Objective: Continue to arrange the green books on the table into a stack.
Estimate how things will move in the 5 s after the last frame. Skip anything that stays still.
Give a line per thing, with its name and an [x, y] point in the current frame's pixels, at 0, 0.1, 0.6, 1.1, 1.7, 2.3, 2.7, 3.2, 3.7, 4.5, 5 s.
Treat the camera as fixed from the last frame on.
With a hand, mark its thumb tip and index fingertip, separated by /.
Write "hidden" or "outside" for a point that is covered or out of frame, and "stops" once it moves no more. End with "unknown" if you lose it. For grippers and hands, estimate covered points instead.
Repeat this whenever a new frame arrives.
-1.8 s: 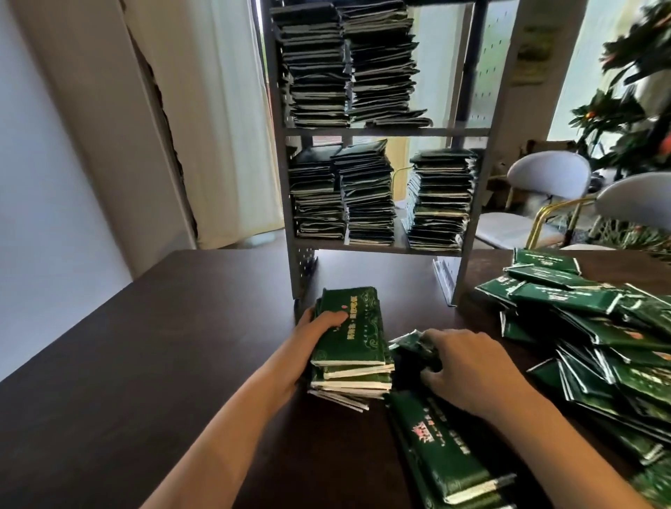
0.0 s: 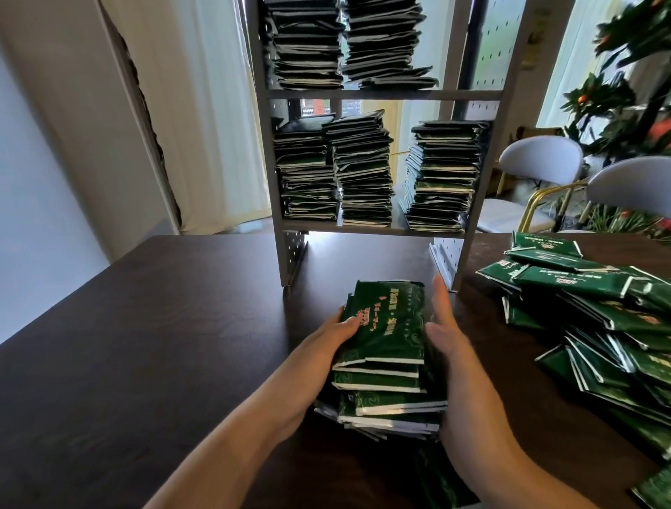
tall stack of green packets: [384, 355] [384, 356] [394, 358] [386, 359] [392, 360] [389, 375] [395, 363] [395, 361] [396, 353] [402, 357] [403, 361]
green packet with gold lettering: hidden hidden hidden [499, 460] [528, 436] [389, 319] [399, 322] [398, 323] [400, 316] hidden hidden
few overlapping green packets: [446, 481] [446, 481] [446, 481] [446, 481] [446, 481] [446, 481] [446, 481] [518, 496] [546, 324] [417, 308] [416, 304]
left hand: [344, 324]/[365, 314] [343, 320]/[345, 311] [356, 315]/[349, 316] [382, 340]/[396, 346] [376, 331]/[399, 342] [360, 307]/[388, 299] [374, 320]/[378, 281] [375, 319]/[387, 291] [367, 326]/[373, 291] [383, 323]/[373, 282] [393, 314]/[397, 302]
right hand: [398, 310]/[418, 262] [366, 344]/[407, 275] [408, 339]/[427, 291] [435, 398]/[425, 362] [485, 381]/[459, 362] [384, 285]/[373, 267] [461, 406]/[474, 389] [459, 479]/[483, 379] [525, 301]/[530, 253] [421, 296]/[451, 228] [432, 317]/[445, 261]

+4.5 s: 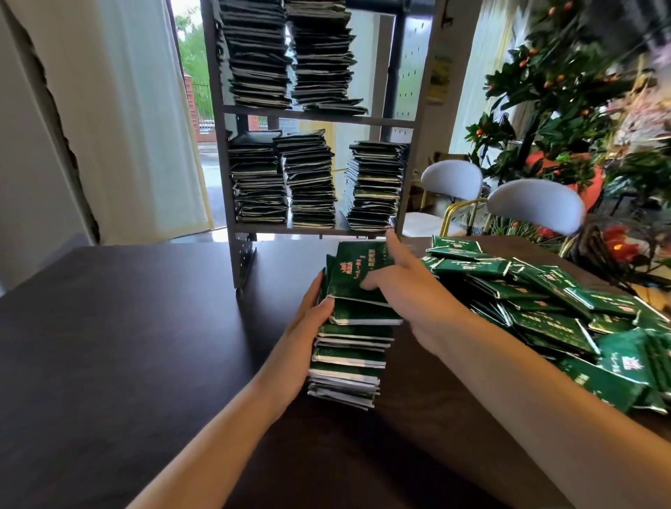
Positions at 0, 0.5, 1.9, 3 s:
few overlapping green packets: [362, 281] [361, 280] [359, 289] [368, 294]
left hand: [334, 306]/[324, 274] [343, 291]/[345, 285] [339, 325]/[343, 278] [346, 275]/[373, 298]
right hand: [364, 276]/[384, 224] [373, 293]/[380, 251] [363, 290]/[351, 281] [375, 284]/[375, 283]

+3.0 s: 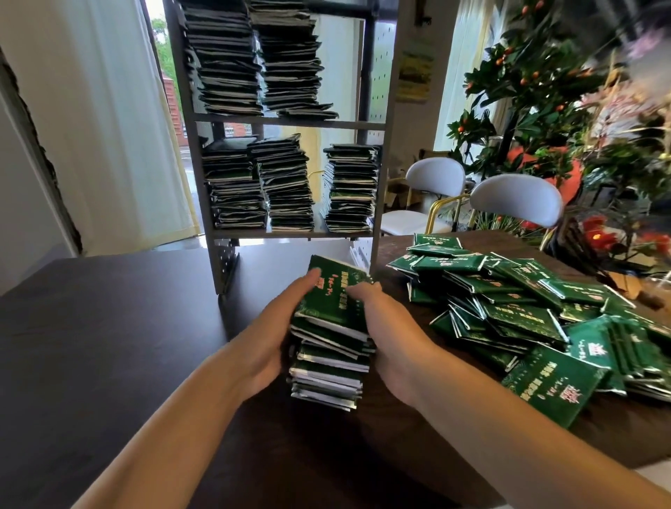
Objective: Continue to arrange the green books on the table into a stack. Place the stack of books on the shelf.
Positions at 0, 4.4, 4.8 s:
tall stack of green packets: [333, 332] [378, 47] [368, 57]
left hand: [319, 278]/[348, 299] [360, 2]/[372, 41] unknown
right hand: [348, 285]/[351, 283] [347, 70]/outside [352, 108]/[394, 22]

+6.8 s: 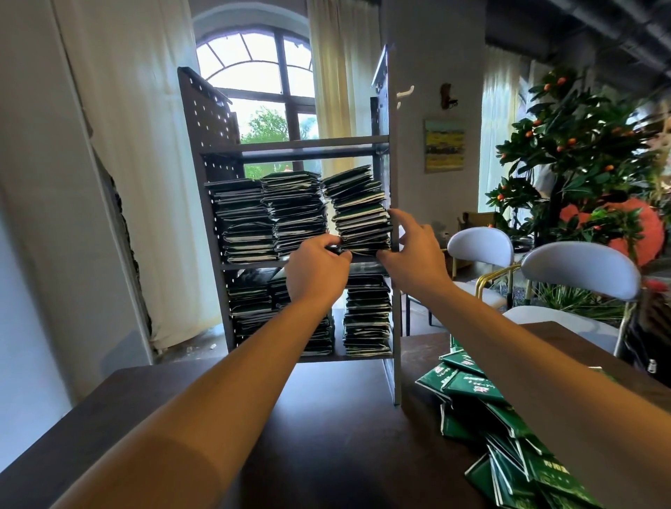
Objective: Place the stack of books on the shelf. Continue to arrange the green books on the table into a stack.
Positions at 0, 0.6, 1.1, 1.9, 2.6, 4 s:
tall stack of green packets: [359, 211] [360, 211] [364, 223] stops
short stack of green packets: hidden hidden hidden [520, 483] [494, 491] outside
left hand: [349, 245]/[339, 234] [348, 245]/[337, 231] [335, 256]/[337, 254] [514, 501]/[496, 475] [462, 479]/[468, 486] [335, 459]/[345, 458]
right hand: [379, 248]/[388, 204] [378, 254]/[385, 210] [384, 265]/[393, 237] outside/[568, 490] outside/[526, 498] [371, 480]/[366, 443]

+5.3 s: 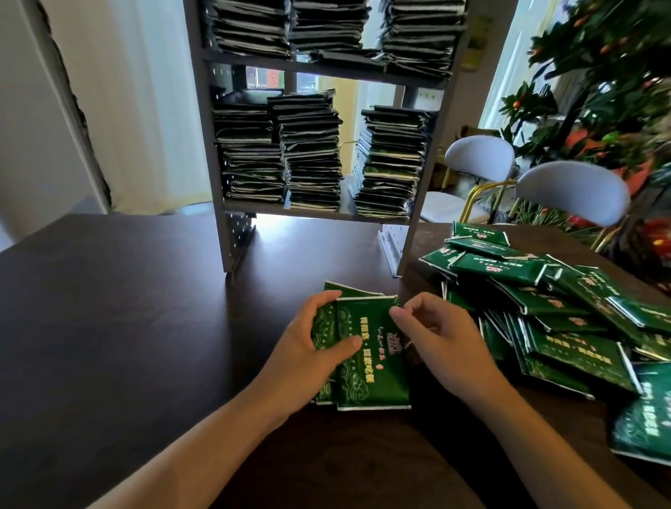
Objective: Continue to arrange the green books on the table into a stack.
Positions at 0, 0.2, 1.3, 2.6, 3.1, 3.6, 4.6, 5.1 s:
short stack of green packets: [354, 349] [354, 352] [347, 349] [350, 350] [353, 372] [378, 377] [385, 405] [388, 385]
green packet with gold lettering: hidden [513, 291] [353, 332] [350, 346] hidden hidden hidden hidden
green packet with gold lettering: hidden hidden [493, 276] [514, 270] [382, 340] [384, 370] hidden hidden
green packet with gold lettering: hidden hidden hidden hidden [584, 364] [578, 360] [407, 362] [400, 371]
left hand: [359, 341]/[345, 291] [351, 333]/[365, 301] [357, 335]/[333, 287] [343, 333]/[326, 285] [358, 318]/[329, 283] [361, 340]/[381, 308] [374, 358]/[387, 316] [376, 355]/[385, 305]
right hand: [391, 311]/[402, 330] [481, 299]/[490, 286] [400, 343]/[382, 333] [493, 288]/[486, 281] [344, 359]/[351, 351] [526, 374]/[513, 321] [429, 374]/[419, 361] [460, 360]/[442, 336]

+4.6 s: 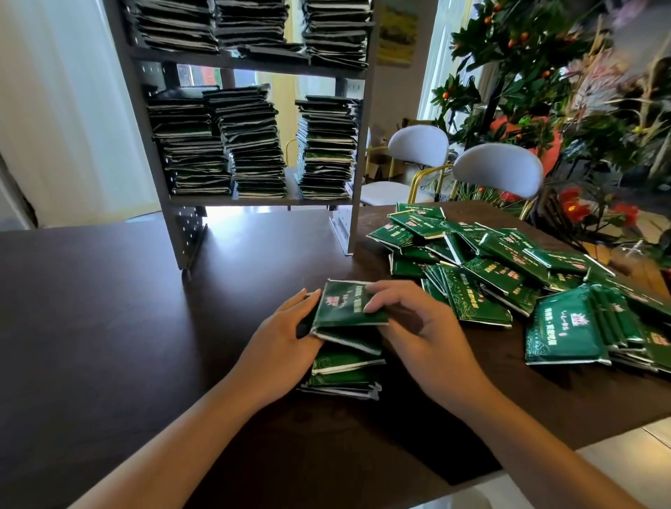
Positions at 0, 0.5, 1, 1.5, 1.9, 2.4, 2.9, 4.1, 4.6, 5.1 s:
short stack of green packets: [344, 359] [344, 341] [348, 343] [343, 349] [347, 347] [349, 345] [350, 344] [344, 353] [345, 348] [342, 346]
green packet with gold lettering: [351, 306] [348, 317] [352, 323] [337, 330] hidden hidden hidden hidden hidden hidden
green packet with gold lettering: [474, 297] [474, 297] [471, 295] [370, 311] [355, 334] [358, 334] [357, 333] hidden hidden hidden
green packet with gold lettering: hidden hidden hidden [453, 279] [452, 281] [451, 282] [435, 298] [346, 320] [355, 327] [346, 331]
green packet with gold lettering: hidden hidden hidden [456, 299] [456, 299] [456, 299] [426, 307] [432, 340] stops
left hand: [331, 321]/[338, 283] [332, 317]/[335, 272] [345, 327]/[345, 298] [323, 297]/[346, 296] [331, 306]/[340, 301] [329, 308]/[333, 290] [329, 306]/[325, 282] [321, 325]/[326, 300] [323, 306]/[328, 295] [327, 298]/[339, 299]
right hand: [377, 324]/[366, 312] [404, 311]/[387, 293] [463, 307]/[472, 301] [357, 327]/[364, 324] [389, 295]/[383, 288] [439, 309]/[443, 285] [419, 307]/[415, 289] [374, 341]/[351, 322] [390, 352]/[360, 338] [352, 334]/[350, 286]

